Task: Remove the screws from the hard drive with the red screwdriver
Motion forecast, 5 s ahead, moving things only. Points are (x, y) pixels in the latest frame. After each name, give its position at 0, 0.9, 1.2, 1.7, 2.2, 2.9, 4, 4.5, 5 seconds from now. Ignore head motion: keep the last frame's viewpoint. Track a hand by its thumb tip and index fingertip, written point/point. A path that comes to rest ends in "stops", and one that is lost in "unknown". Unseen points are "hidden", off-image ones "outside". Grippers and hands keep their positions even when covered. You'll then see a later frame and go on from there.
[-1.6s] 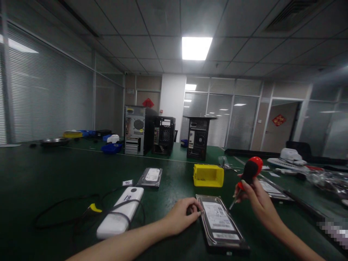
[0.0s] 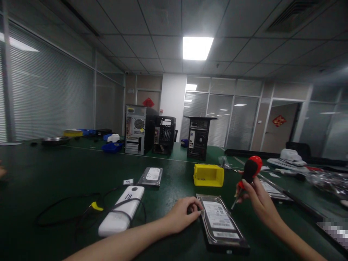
red and black screwdriver: (246, 178) (247, 178) (244, 175) (250, 179) (239, 174) (237, 173) (240, 175) (239, 174) (237, 172)
right hand: (244, 182)/(239, 174) (243, 181)/(238, 174) (241, 179)/(236, 174) (239, 180)/(239, 179) (235, 176)/(230, 175) (232, 175)/(229, 176) (232, 177)/(232, 182) (233, 177)/(232, 178) (234, 177)/(230, 176)

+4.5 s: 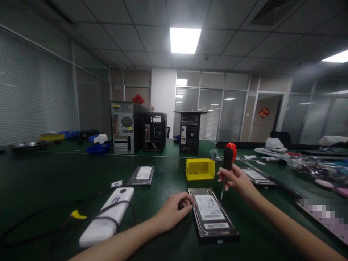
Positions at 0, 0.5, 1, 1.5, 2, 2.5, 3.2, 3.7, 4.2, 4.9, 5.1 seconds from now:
red and black screwdriver: (227, 166) (225, 165) (225, 164) (227, 164) (225, 164) (224, 165) (227, 166) (223, 164) (237, 166) (235, 183) (234, 192)
right hand: (222, 170)/(221, 170) (223, 170)/(219, 169) (223, 166)/(217, 168) (219, 170)/(218, 170) (227, 162)/(216, 168) (218, 171)/(217, 172) (218, 166)/(215, 170) (215, 169)/(216, 170) (228, 169)/(225, 161) (227, 187)/(226, 181) (228, 197)/(228, 193)

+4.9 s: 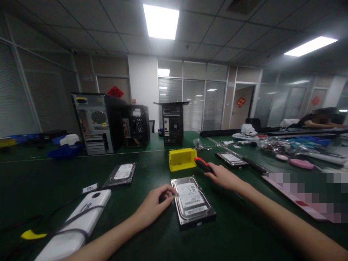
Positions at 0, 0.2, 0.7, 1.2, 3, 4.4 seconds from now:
red and black screwdriver: (208, 170) (207, 178) (203, 183) stops
right hand: (206, 173)/(205, 168) (207, 183)/(208, 179) (199, 176)/(201, 180) (196, 187)/(202, 193) (202, 178)/(199, 180) (182, 165)/(183, 163)

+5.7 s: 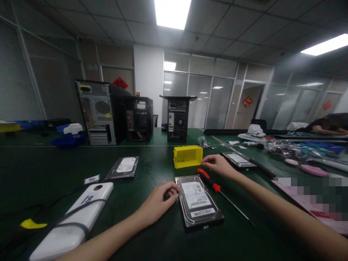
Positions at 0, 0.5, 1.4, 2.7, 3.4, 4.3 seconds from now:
right hand: (203, 165)/(201, 165) (206, 170)/(193, 171) (200, 178)/(197, 178) (203, 181)/(191, 177) (212, 187)/(208, 185) (208, 178)/(203, 175)

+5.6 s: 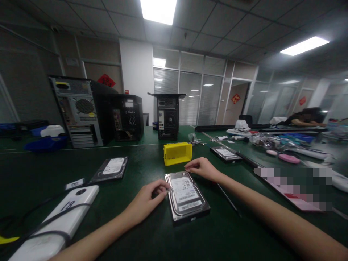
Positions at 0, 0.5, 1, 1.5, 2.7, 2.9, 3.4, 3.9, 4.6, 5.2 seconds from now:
right hand: (187, 171)/(184, 168) (190, 170)/(185, 169) (192, 171)/(187, 167) (190, 170)/(185, 171) (198, 173)/(196, 175) (192, 168)/(190, 168) (188, 170)/(185, 170) (189, 171)/(186, 170) (190, 172)/(186, 172) (189, 168)/(186, 168)

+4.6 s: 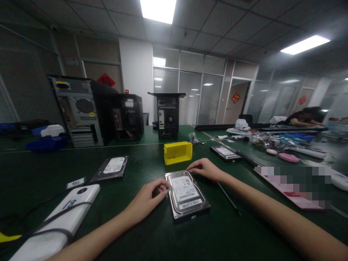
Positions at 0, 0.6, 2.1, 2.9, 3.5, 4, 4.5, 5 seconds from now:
left hand: (168, 190)/(172, 188) (168, 190)/(171, 189) (168, 190)/(172, 188) (166, 172)/(169, 172) (183, 166)/(184, 164) (187, 170)/(188, 170) (186, 167)/(187, 171) (183, 164)/(187, 169)
right hand: (190, 171)/(186, 171) (189, 167)/(186, 167) (189, 170)/(184, 167) (191, 170)/(185, 168) (192, 171)/(185, 156) (193, 171)/(182, 160) (193, 172)/(183, 158) (195, 166)/(189, 153)

